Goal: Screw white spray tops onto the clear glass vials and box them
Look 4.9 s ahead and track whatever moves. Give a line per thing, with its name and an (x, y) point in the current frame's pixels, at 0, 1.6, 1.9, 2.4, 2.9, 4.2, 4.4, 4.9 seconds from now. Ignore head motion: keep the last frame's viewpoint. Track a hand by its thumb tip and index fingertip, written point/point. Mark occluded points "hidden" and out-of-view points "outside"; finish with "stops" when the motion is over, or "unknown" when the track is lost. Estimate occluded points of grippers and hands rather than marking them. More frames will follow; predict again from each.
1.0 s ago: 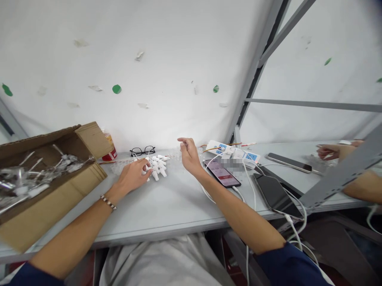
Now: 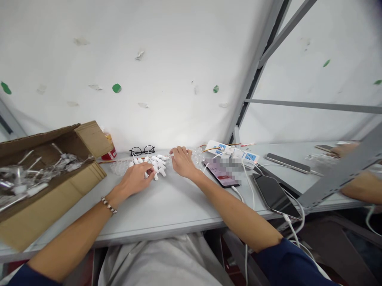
clear glass vial: hidden hidden (90, 158) (133, 149) (159, 164) (158, 167) stops
white spray top with tube: hidden hidden hidden (147, 146) (147, 157) (144, 163) stops
left hand: (154, 172)/(153, 176) (95, 162)/(87, 158) (92, 165)/(93, 156) (137, 152)/(132, 145) (156, 174)/(157, 177) (146, 165)/(141, 173) (147, 166)/(145, 166) (145, 163)/(138, 174)
right hand: (175, 157)/(171, 155) (161, 167)/(162, 168) (161, 167)/(163, 168) (161, 162)/(158, 171) (156, 166)/(158, 171) (155, 173)/(152, 165) stops

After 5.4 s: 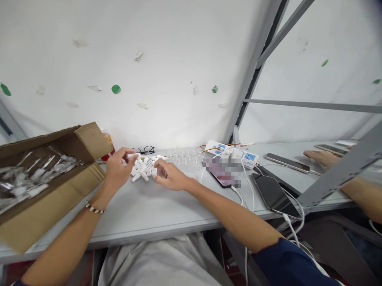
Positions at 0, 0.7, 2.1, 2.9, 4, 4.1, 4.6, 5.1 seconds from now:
cardboard box: (48, 184) (48, 184) (48, 184) (48, 184) (44, 183) (41, 182) (36, 181) (37, 175)
clear glass vial: (161, 172) (158, 182) (160, 186) (163, 178) stops
white spray top with tube: (133, 156) (153, 169) (154, 172) (161, 163) stops
left hand: (131, 151)/(130, 154) (156, 171)/(154, 169) (149, 175)/(151, 179) (125, 160)/(125, 160) (111, 145)/(110, 147) (105, 146)/(102, 149) (100, 145)/(96, 149) (94, 139)/(91, 143)
right hand: (155, 177)/(155, 169) (153, 164)/(160, 176) (152, 172)/(160, 180) (159, 164)/(167, 169) (158, 166)/(166, 171) stops

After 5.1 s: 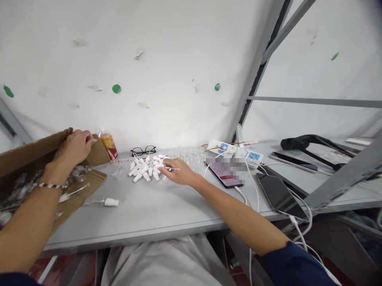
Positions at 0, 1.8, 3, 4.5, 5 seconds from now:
cardboard box: (39, 176) (39, 186) stops
left hand: (95, 140)/(93, 144) (116, 165)/(116, 163) (121, 162)/(122, 161) (116, 171)/(117, 167) (121, 170)/(122, 169)

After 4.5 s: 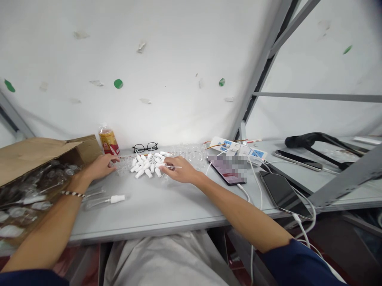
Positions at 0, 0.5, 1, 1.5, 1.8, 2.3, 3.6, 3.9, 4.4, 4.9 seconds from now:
clear glass vial: (165, 177) (165, 177) (165, 177) (165, 177) (166, 177) (166, 178) (160, 181) (167, 168) (166, 164) (168, 162)
white spray top with tube: (162, 164) (162, 164) (162, 164) (162, 165) (162, 165) (162, 165) (155, 167) (148, 152) hidden hidden
left hand: (118, 167)/(119, 163) (123, 166)/(124, 165) (122, 168)/(122, 168) (124, 169)/(124, 161) (124, 171)/(122, 162) (111, 170)/(111, 155) (158, 168)/(157, 165) (150, 155)/(148, 152) (148, 159)/(147, 157) (157, 162)/(155, 164)
right hand: (160, 168)/(169, 171) (161, 168)/(170, 171) (161, 168)/(171, 171) (160, 168)/(170, 171) (160, 169)/(169, 171) (161, 168)/(170, 172) (155, 170)/(162, 175) (156, 170)/(164, 173) (159, 171)/(166, 164) (162, 164)/(160, 157)

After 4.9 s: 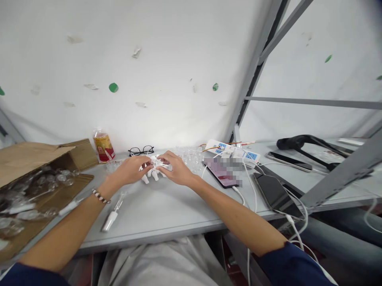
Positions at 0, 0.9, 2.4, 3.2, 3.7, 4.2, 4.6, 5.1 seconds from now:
clear glass vial: (164, 166) (171, 162) hidden hidden hidden hidden hidden hidden
clear vial with white spray top: (113, 214) (113, 214) (119, 206) (150, 169) (154, 168) (153, 169) (154, 168) (152, 171)
left hand: (153, 166)/(151, 168) (152, 169)/(151, 171) (134, 195)/(135, 188) (152, 175)/(149, 167) (148, 168)/(147, 166) (148, 167)/(144, 176) (146, 166)/(148, 164) (145, 162)/(136, 175)
right hand: (158, 168)/(155, 161) (164, 166)/(168, 163) (159, 165)/(160, 161) (158, 161)/(159, 165) (153, 172)/(156, 173) (152, 177)/(154, 172) (153, 175)/(156, 171) (151, 178)/(152, 171)

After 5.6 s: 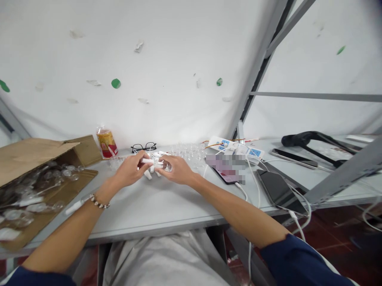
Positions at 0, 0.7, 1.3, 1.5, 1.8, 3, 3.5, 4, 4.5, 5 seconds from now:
clear vial with white spray top: (155, 163) (157, 169) (157, 169) (157, 169) (160, 168) (163, 164) stops
left hand: (152, 164)/(149, 163) (156, 167)/(153, 173) (151, 158)/(143, 175) (152, 157)/(143, 172) (155, 162)/(147, 174) (125, 158)/(118, 161) unknown
right hand: (156, 171)/(158, 165) (155, 173)/(159, 175) (153, 171)/(156, 172) (152, 172)/(155, 170) (155, 171)/(158, 168) (158, 166)/(159, 163) stops

